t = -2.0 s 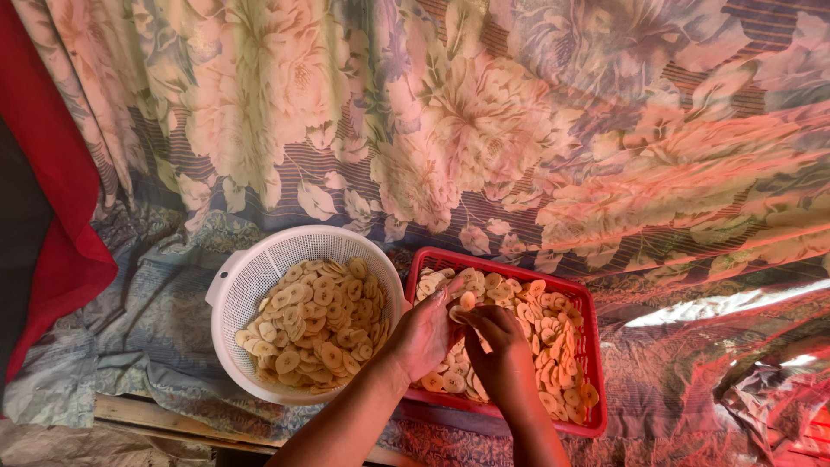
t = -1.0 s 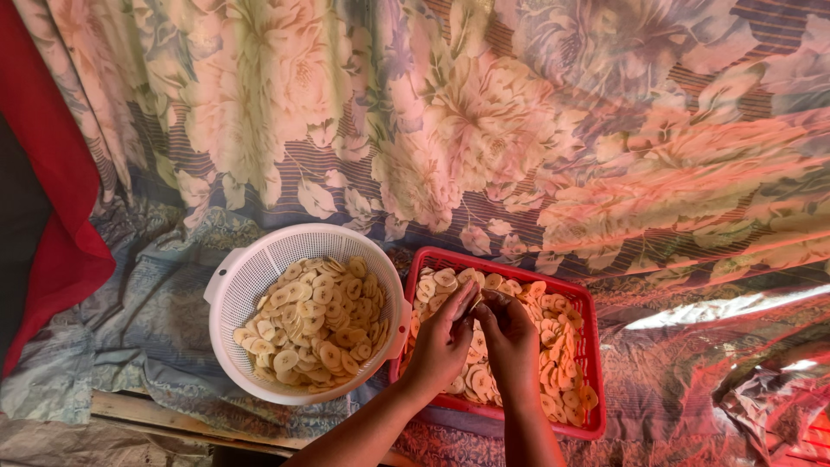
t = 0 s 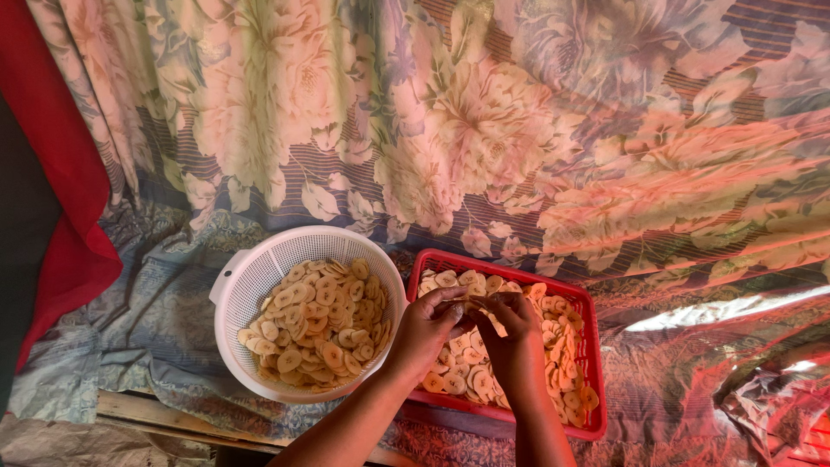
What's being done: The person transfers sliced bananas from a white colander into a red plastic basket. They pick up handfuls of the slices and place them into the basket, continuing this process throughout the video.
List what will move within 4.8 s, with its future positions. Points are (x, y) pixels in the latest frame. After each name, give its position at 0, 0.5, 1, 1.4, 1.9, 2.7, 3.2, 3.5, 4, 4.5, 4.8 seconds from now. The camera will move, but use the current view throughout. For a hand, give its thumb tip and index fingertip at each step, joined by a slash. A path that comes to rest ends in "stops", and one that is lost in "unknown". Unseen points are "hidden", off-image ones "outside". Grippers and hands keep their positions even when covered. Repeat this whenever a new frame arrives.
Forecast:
handful of banana slices: hidden hidden hidden (358, 270) (359, 274) (450, 303) (462, 299) (467, 294) (487, 280) hidden hidden
left hand: (460, 306)/(469, 291) (451, 296)/(455, 289) (413, 250)/(427, 238) (362, 274)/(354, 257) (366, 279)/(359, 272) (443, 311)/(447, 300) (459, 308)/(459, 293) (464, 300)/(465, 286) (493, 291)/(493, 279) (341, 275)/(345, 263) (334, 262)/(345, 250)
right hand: (477, 316)/(480, 296) (486, 315)/(488, 307) (514, 284)/(516, 283) (509, 295)/(507, 287) (498, 301)/(494, 295) (460, 315)/(461, 294) (476, 312)/(476, 295) (495, 304)/(493, 288) (530, 284)/(531, 278) (531, 305)/(528, 299) (518, 310)/(515, 304)

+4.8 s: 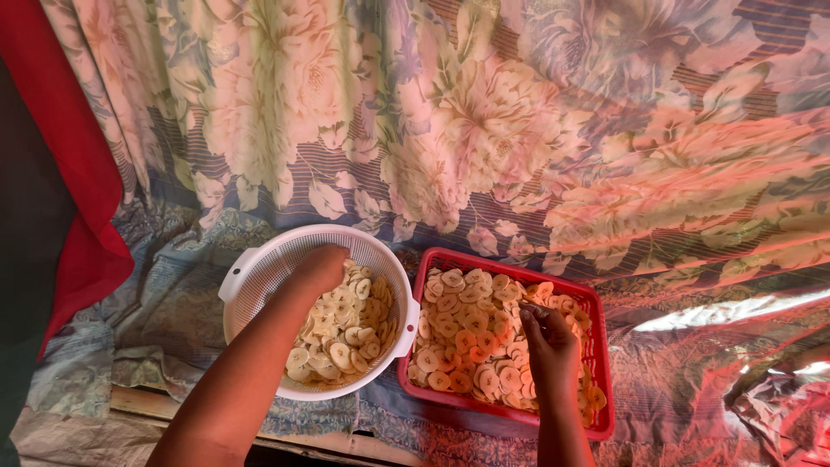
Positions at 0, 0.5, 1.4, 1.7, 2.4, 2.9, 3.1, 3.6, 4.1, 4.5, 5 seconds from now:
handful of banana slices: (348, 269) (396, 268) (448, 300) (456, 302) (452, 294) (437, 284) (401, 269) (401, 263) (450, 282) (458, 286) (464, 285)
left hand: (341, 264)/(352, 252) (385, 263)/(395, 258) (436, 297)/(456, 288) (443, 299)/(465, 299) (442, 293)/(461, 286) (425, 283)/(442, 276) (390, 272)/(400, 257) (395, 270)/(403, 260) (441, 283)/(452, 275) (456, 293)/(458, 278) (454, 289)/(466, 276)
right hand: (525, 313)/(522, 306) (458, 313)/(458, 298) (501, 322)/(504, 304) (497, 327)/(497, 314) (510, 335)/(508, 314) (465, 305)/(466, 290) (453, 270)/(453, 265) (420, 276)/(413, 257) (492, 276)/(487, 266) (475, 299)/(474, 289) (470, 317)/(476, 285)

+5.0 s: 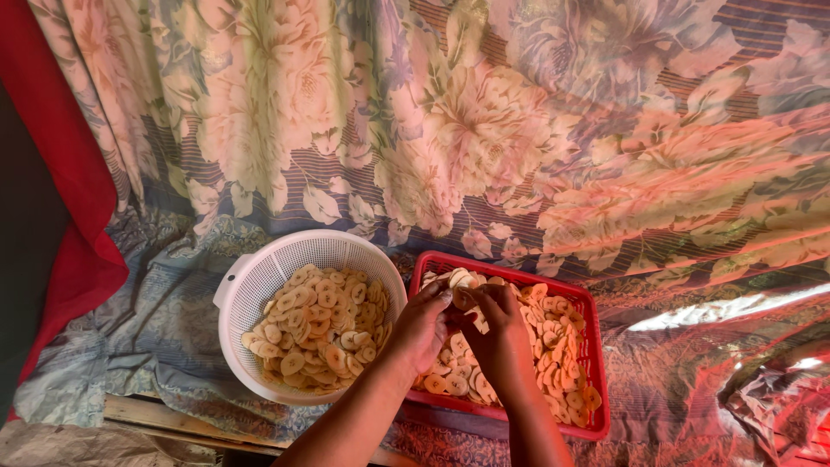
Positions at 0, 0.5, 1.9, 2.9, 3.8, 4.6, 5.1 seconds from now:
handful of banana slices: (459, 288) (461, 266) (478, 269) (474, 273) (465, 273) hidden hidden
left hand: (449, 292)/(461, 279) (451, 269)/(463, 266) (472, 267)/(478, 264) (458, 272)/(464, 260) (443, 270)/(451, 255) (326, 320)/(346, 322) (371, 282)/(381, 281)
right hand: (465, 319)/(470, 288) (495, 283)/(492, 279) (498, 271)/(496, 263) (486, 274)/(483, 259) (471, 276)/(467, 262) (498, 290)/(494, 281) (435, 306)/(431, 299)

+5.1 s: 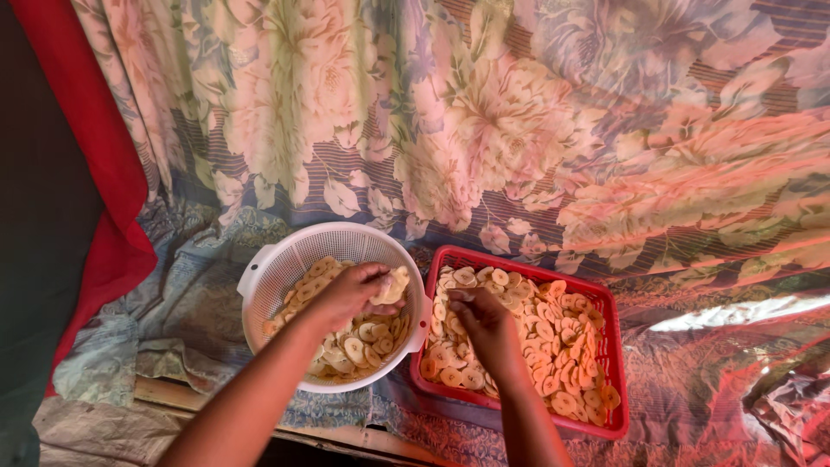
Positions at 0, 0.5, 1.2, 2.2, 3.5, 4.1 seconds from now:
handful of banana slices: (390, 285) (452, 287) (457, 293) (457, 297) (466, 302) (472, 309)
left hand: (391, 277)/(401, 276) (434, 291)/(445, 271) (436, 300)/(448, 279) (452, 316)/(458, 280) (450, 304)/(457, 281) (457, 312)/(461, 304)
right hand: (454, 303)/(450, 296) (441, 316)/(449, 293) (454, 328)/(460, 317) (461, 306)/(472, 294) (484, 313)/(486, 309) (488, 314)/(487, 298)

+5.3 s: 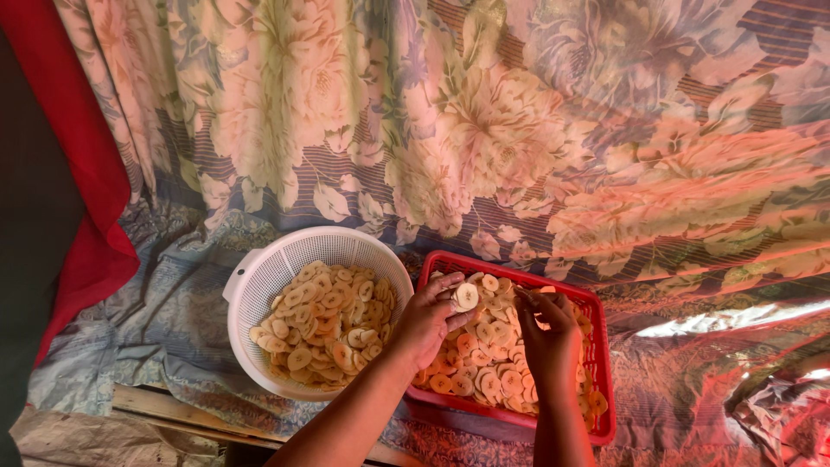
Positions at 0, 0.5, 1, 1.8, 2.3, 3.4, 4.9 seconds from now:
handful of banana slices: (464, 297) (481, 311) (476, 314) (479, 302) (479, 305) hidden hidden
handful of banana slices: hidden hidden hidden hidden hidden (315, 283) (415, 290)
left hand: (455, 302)/(464, 278) (468, 314)/(480, 295) (469, 314)/(479, 293) (466, 299)/(472, 285) (467, 301)/(471, 291) (325, 315)/(322, 277) (420, 289)/(430, 278)
right hand: (518, 302)/(521, 287) (489, 324)/(494, 295) (484, 331)/(492, 313) (521, 321)/(523, 310) (501, 326)/(501, 317) (532, 308)/(531, 302) (498, 304)/(493, 302)

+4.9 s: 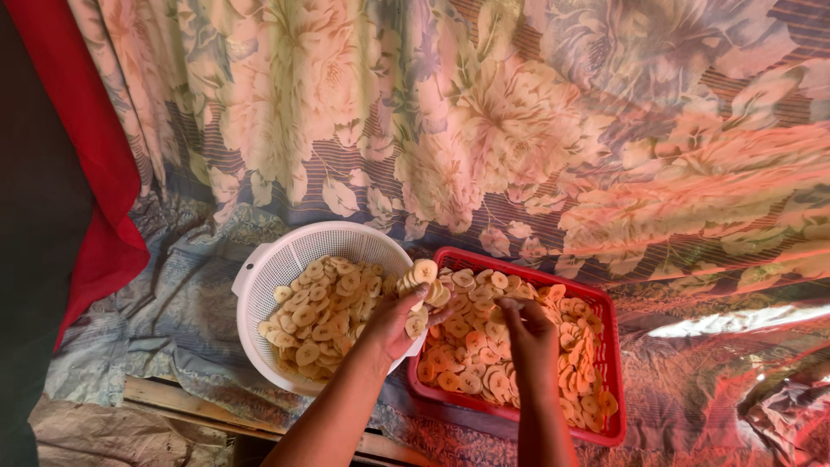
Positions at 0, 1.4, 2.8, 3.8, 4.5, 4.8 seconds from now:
handful of banana slices: (421, 288) (441, 302) (444, 296) (444, 299) stops
left hand: (426, 287)/(436, 276) (449, 301)/(459, 291) (449, 299)/(457, 290) (448, 305)/(456, 291) (456, 307)/(465, 307) (465, 313)/(470, 308)
right hand: (505, 304)/(499, 301) (465, 298)/(460, 288) (482, 305)/(478, 288) (473, 317)/(473, 306) (455, 306)/(468, 283) (464, 307)/(472, 284)

